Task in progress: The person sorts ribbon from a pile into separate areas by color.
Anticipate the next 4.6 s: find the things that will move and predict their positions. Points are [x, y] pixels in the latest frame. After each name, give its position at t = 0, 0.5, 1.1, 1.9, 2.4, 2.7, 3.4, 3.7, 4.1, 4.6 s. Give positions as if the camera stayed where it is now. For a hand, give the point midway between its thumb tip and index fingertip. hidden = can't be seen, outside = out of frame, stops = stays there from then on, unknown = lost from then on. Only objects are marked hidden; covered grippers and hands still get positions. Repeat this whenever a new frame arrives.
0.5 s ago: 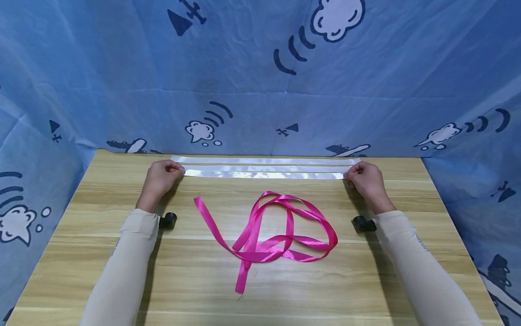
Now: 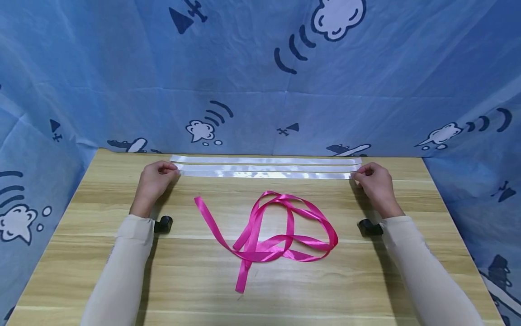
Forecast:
left hand: [186, 171] [186, 174] [232, 178] [294, 194] [301, 198] [301, 201] [303, 202] [299, 200] [289, 199] [269, 197]
right hand: [363, 174] [372, 179] [352, 187] [319, 197] [309, 200] [308, 202] [316, 202] [318, 204] [322, 203] [332, 200]

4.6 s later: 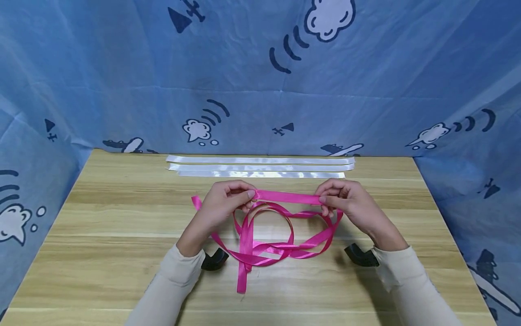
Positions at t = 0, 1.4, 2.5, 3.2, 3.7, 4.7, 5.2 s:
pink satin ribbon: [285, 197] [263, 189] [261, 189] [256, 188] [256, 186] stops
left hand: [265, 194] [203, 182] [160, 183] [149, 185] [150, 183] [155, 182] [156, 178]
right hand: [327, 198] [343, 192] [374, 187] [380, 185] [383, 183] [372, 182] [366, 180]

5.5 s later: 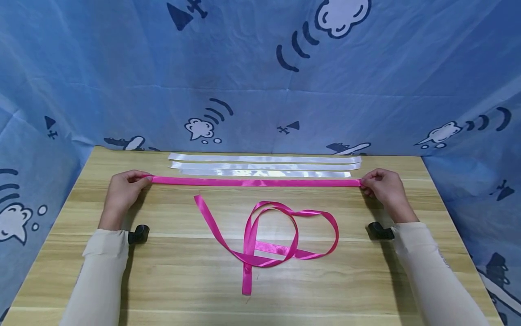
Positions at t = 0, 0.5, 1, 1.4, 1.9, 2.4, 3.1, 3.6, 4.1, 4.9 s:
pink satin ribbon: [296, 229] [296, 229] [296, 229] [296, 229] [296, 229] [296, 229] [296, 229] [293, 227] [284, 215] [292, 210]
left hand: [160, 177] [162, 178] [156, 177] [157, 171] [193, 176] [250, 201] [282, 211] [284, 213] [281, 214] [278, 210]
right hand: [370, 180] [372, 182] [383, 181] [388, 179] [367, 185] [330, 203] [298, 218] [292, 220] [295, 218] [310, 209]

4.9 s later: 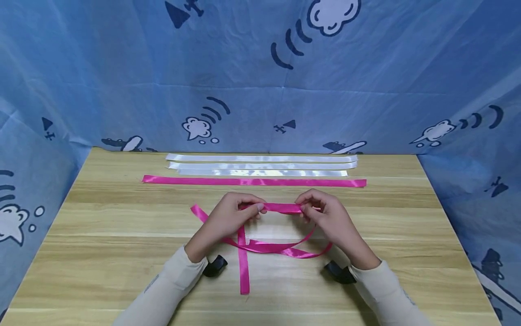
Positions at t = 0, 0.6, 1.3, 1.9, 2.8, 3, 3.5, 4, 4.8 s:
pink satin ribbon: [289, 208] [289, 200] [281, 195] [274, 193] [262, 192] [260, 192] stops
left hand: [275, 207] [256, 201] [235, 195] [213, 190] [162, 189] [153, 189] [138, 190] [135, 189] [142, 189]
right hand: [307, 207] [325, 198] [334, 194] [343, 189] [362, 190] [367, 190] [380, 188] [390, 187] [387, 187]

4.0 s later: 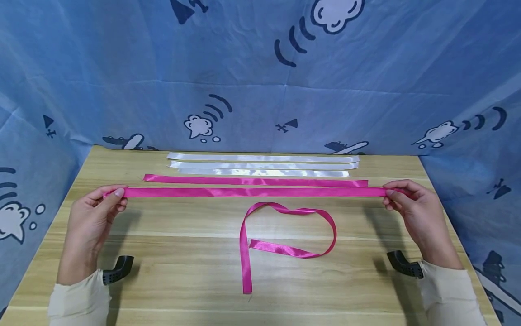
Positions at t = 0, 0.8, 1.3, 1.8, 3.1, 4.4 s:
left hand: [135, 187] [143, 187] [150, 184] [154, 183] [153, 185] [248, 191]
right hand: [393, 187] [389, 187] [384, 189] [381, 189] [387, 190] [346, 200]

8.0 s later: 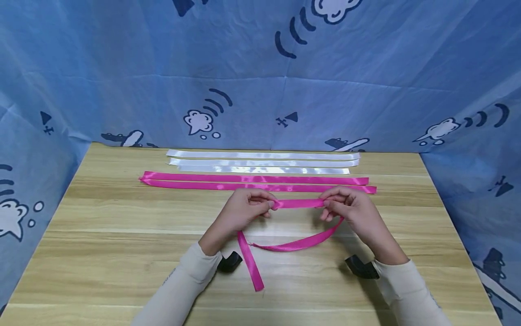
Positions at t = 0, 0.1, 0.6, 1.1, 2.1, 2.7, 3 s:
pink satin ribbon: [300, 204] [300, 202] [296, 198] [292, 193] [281, 190] [272, 190] [266, 189]
left hand: [284, 203] [279, 202] [257, 194] [234, 188] [188, 184] [162, 186] [150, 186]
right hand: [330, 200] [334, 199] [344, 197] [356, 194] [367, 189] [374, 188] [377, 188]

